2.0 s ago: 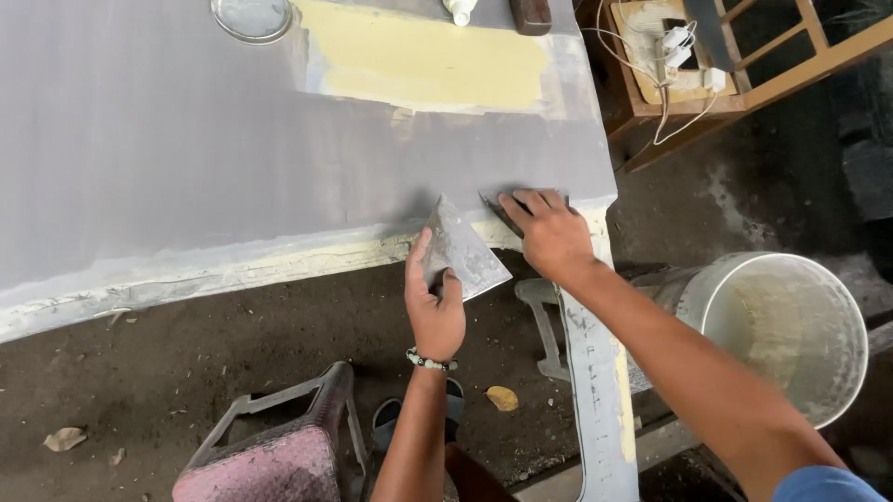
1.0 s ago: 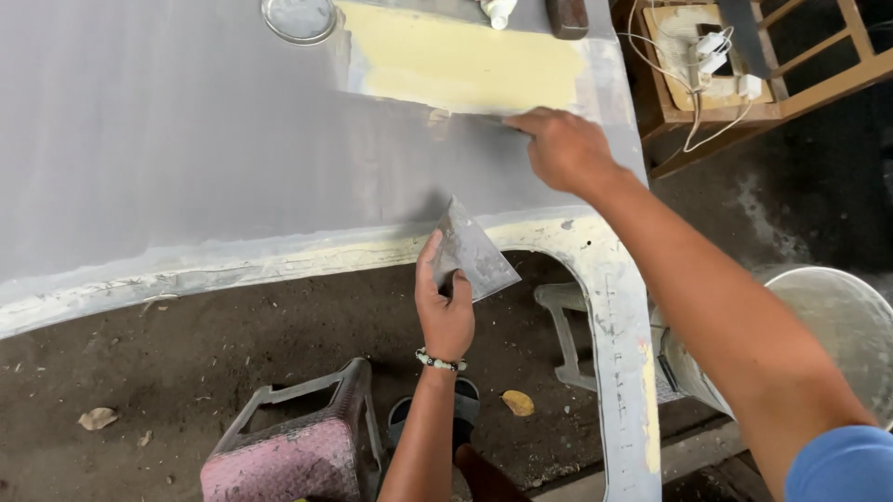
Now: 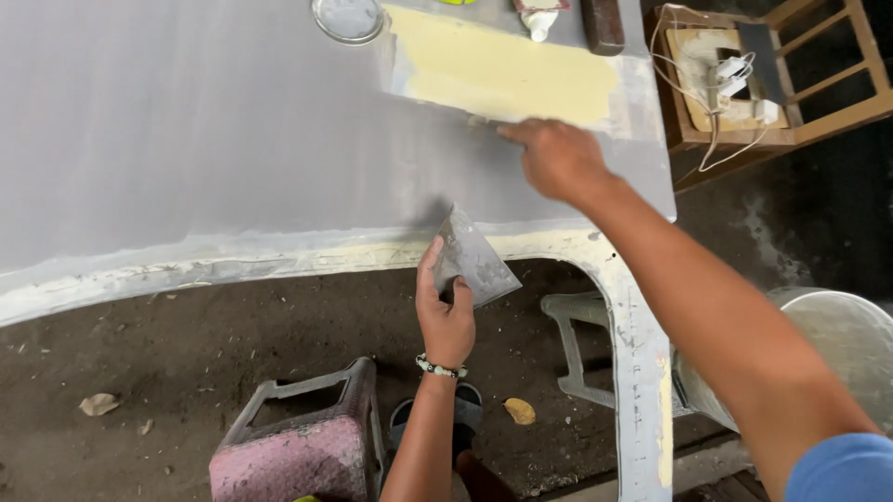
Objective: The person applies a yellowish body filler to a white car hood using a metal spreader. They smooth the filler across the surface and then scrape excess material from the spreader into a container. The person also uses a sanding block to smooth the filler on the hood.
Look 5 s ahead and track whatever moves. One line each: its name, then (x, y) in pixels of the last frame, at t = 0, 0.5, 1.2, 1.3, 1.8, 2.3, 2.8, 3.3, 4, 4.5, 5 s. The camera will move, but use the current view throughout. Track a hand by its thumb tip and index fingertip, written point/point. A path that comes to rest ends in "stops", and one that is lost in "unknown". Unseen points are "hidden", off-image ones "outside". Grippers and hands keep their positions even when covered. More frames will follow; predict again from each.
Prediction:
light grey metal spreader: (474, 262) (466, 260) (456, 264) (455, 263) (452, 270) (458, 277) (470, 277) (485, 339) (537, 323) (532, 261) (530, 259)
dark stained metal spreader: (502, 128) (476, 160) (486, 131) (482, 117) (482, 211) (538, 132) (519, 160) (567, 295) (607, 228) (577, 160) (565, 211)
left hand: (459, 280)/(440, 238) (451, 280)/(429, 239) (441, 283)/(419, 241) (440, 285)/(419, 242) (438, 285)/(415, 244) (442, 294)/(422, 251) (455, 293)/(437, 251) (467, 354)/(447, 307) (520, 332)/(501, 290) (517, 271)/(502, 232) (514, 271)/(499, 232)
right hand: (540, 147)/(502, 134) (514, 173)/(484, 150) (519, 151)/(486, 132) (522, 135)/(486, 118) (516, 230)/(483, 200) (574, 155)/(543, 135) (554, 173)/(518, 149) (576, 309)/(561, 283) (616, 235)/(614, 211) (607, 175)/(571, 154) (593, 224)/(564, 195)

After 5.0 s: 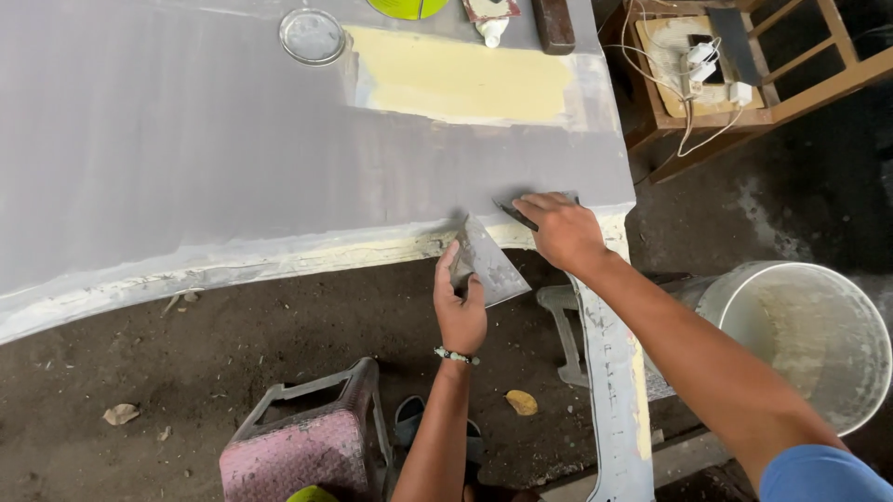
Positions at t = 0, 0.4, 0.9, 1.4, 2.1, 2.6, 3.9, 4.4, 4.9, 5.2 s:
light grey metal spreader: (487, 265) (470, 273) (447, 281) (378, 295) (348, 317) (328, 298) (327, 346) outside outside outside
dark stained metal spreader: (522, 215) (547, 230) (530, 260) (491, 309) (389, 219) (364, 166) (431, 357) (490, 500) outside outside
left hand: (473, 277)/(456, 242) (455, 286)/(433, 252) (434, 291)/(407, 261) (366, 311)/(327, 284) (346, 341)/(314, 316) (322, 316)/(289, 291) (313, 363)/(275, 335) outside outside outside
right hand: (548, 226)/(520, 200) (553, 242)/(540, 218) (536, 270)/(533, 262) (499, 313)/(502, 291) (397, 229)/(390, 201) (387, 177)/(366, 159) (433, 374)/(434, 339) outside/(495, 469) outside outside

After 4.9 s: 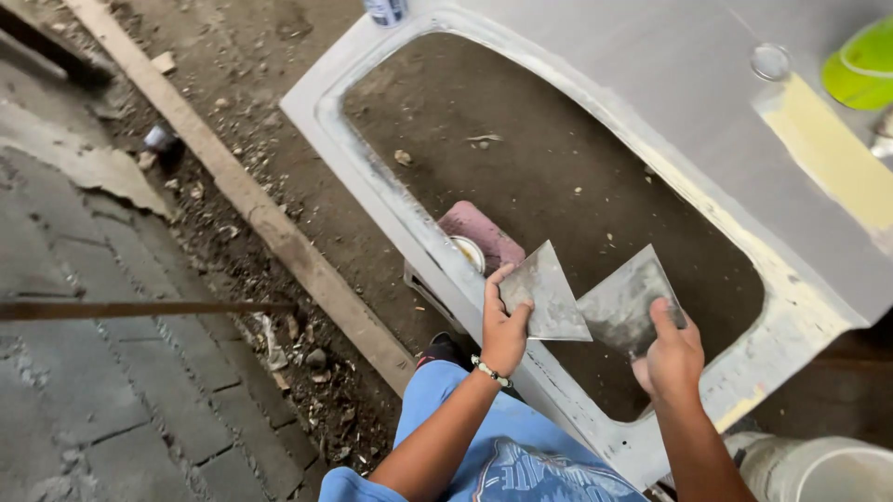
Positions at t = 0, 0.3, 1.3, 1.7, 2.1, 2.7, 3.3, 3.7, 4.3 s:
light grey metal spreader: (544, 297) (452, 244) (243, 49) outside outside outside outside outside outside
dark stained metal spreader: (631, 307) (494, 309) (333, 124) (272, 5) outside (389, 53) (369, 20) outside outside
left hand: (529, 303)/(515, 267) (440, 253)/(419, 221) (229, 56)/(211, 34) outside outside outside outside outside outside
right hand: (660, 301)/(644, 292) (526, 288)/(518, 287) (334, 117)/(342, 116) (275, 40)/(272, 0) outside (398, 46)/(400, 54) (377, 18)/(381, 24) outside outside

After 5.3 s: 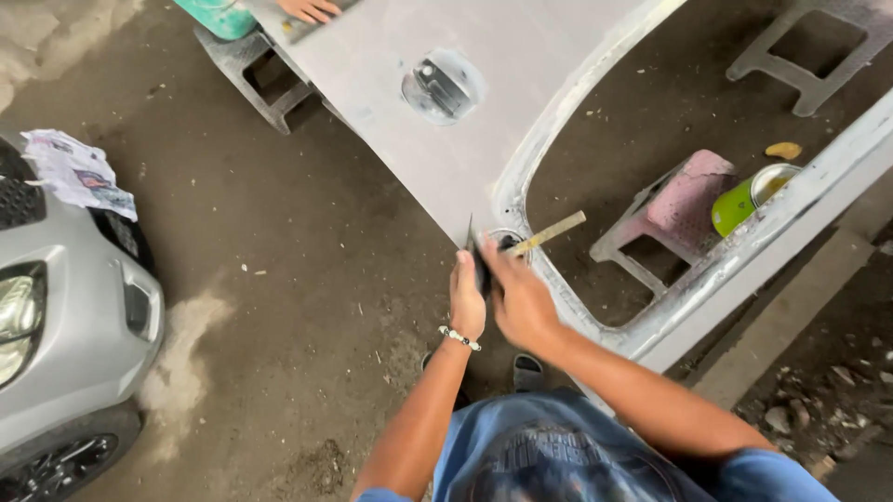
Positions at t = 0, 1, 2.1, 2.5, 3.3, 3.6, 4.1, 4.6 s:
light grey metal spreader: (470, 248) (469, 248) (469, 242) (460, 248) (467, 253) (471, 265) (465, 265) (464, 310)
dark stained metal spreader: (483, 268) (482, 254) (481, 254) (473, 265) (482, 258) (490, 256) (510, 286) (473, 282)
left hand: (461, 254)/(485, 241) (461, 254)/(480, 242) (450, 242)/(479, 234) (448, 253)/(478, 237) (464, 261)/(472, 244) (457, 256)/(479, 247) (438, 261)/(442, 259) (467, 289)/(484, 302)
right hand: (501, 291)/(485, 240) (496, 264)/(478, 228) (494, 273)/(475, 235) (494, 276)/(472, 237) (491, 272)/(475, 238) (499, 263)/(485, 231) (509, 294)/(496, 265) (496, 296)/(469, 277)

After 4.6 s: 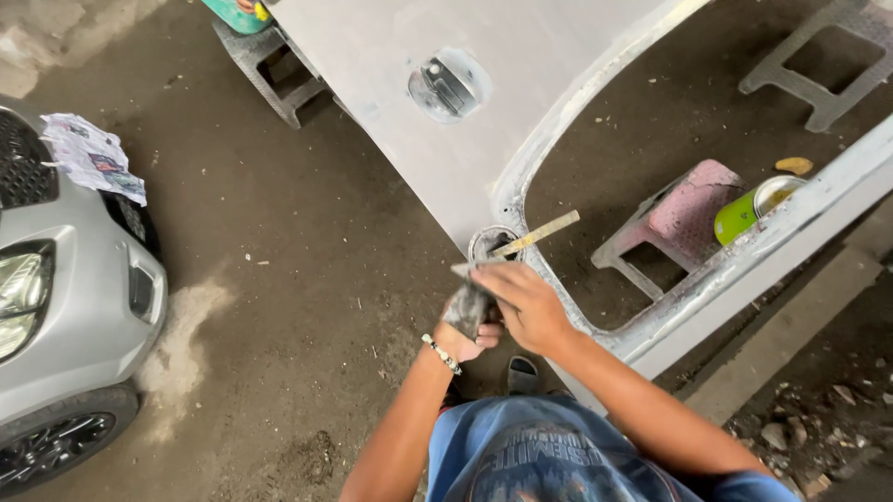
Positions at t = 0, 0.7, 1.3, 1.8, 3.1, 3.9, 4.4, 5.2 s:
light grey metal spreader: (469, 307) (462, 294) (483, 323) (520, 326) (471, 282) (458, 271) (481, 272) (469, 257)
dark stained metal spreader: (479, 279) (480, 320) (555, 257) (545, 276) (534, 303) (485, 321) (502, 294) (490, 289)
left hand: (472, 287)/(489, 300) (467, 296)/(491, 304) (483, 294)/(500, 308) (521, 296)/(529, 310) (461, 261)/(471, 271) (450, 278)/(454, 269) (484, 275)/(477, 255) (464, 261)/(481, 256)
right hand: (501, 294)/(475, 274) (498, 327)/(465, 307) (569, 235)/(569, 230) (549, 244)/(549, 248) (533, 270)/(520, 274) (489, 332)/(475, 305) (503, 309)/(491, 275) (496, 309)/(479, 263)

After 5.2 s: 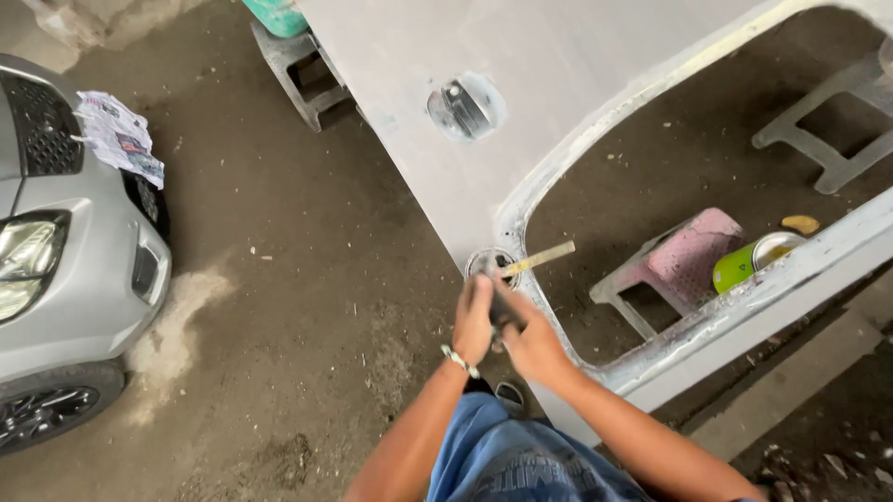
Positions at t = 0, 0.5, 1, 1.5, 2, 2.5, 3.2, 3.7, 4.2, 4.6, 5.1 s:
light grey metal spreader: (486, 273) (466, 264) (480, 277) (475, 292) (477, 293) (480, 295) (483, 278) (494, 293) (488, 287) (492, 280) (473, 283)
dark stained metal spreader: (504, 307) (491, 332) (493, 318) (493, 304) (506, 308) (504, 306) (495, 304) (510, 290) (507, 292) (519, 284) (484, 341)
left hand: (481, 277)/(497, 274) (464, 266)/(478, 267) (480, 278)/(488, 270) (462, 275)/(482, 267) (451, 270)/(486, 262) (452, 272)/(489, 263) (472, 273)/(493, 262) (491, 285)/(501, 270) (484, 284)/(494, 273) (499, 286)/(500, 283) (474, 269)/(496, 261)
right hand: (508, 328)/(496, 281) (493, 346)/(481, 307) (498, 336)/(489, 297) (503, 328)/(486, 277) (515, 329)/(496, 285) (515, 331)/(497, 282) (508, 335)/(492, 289) (513, 308)/(507, 265) (511, 306)/(502, 266) (522, 290)/(526, 264) (491, 356)/(471, 325)

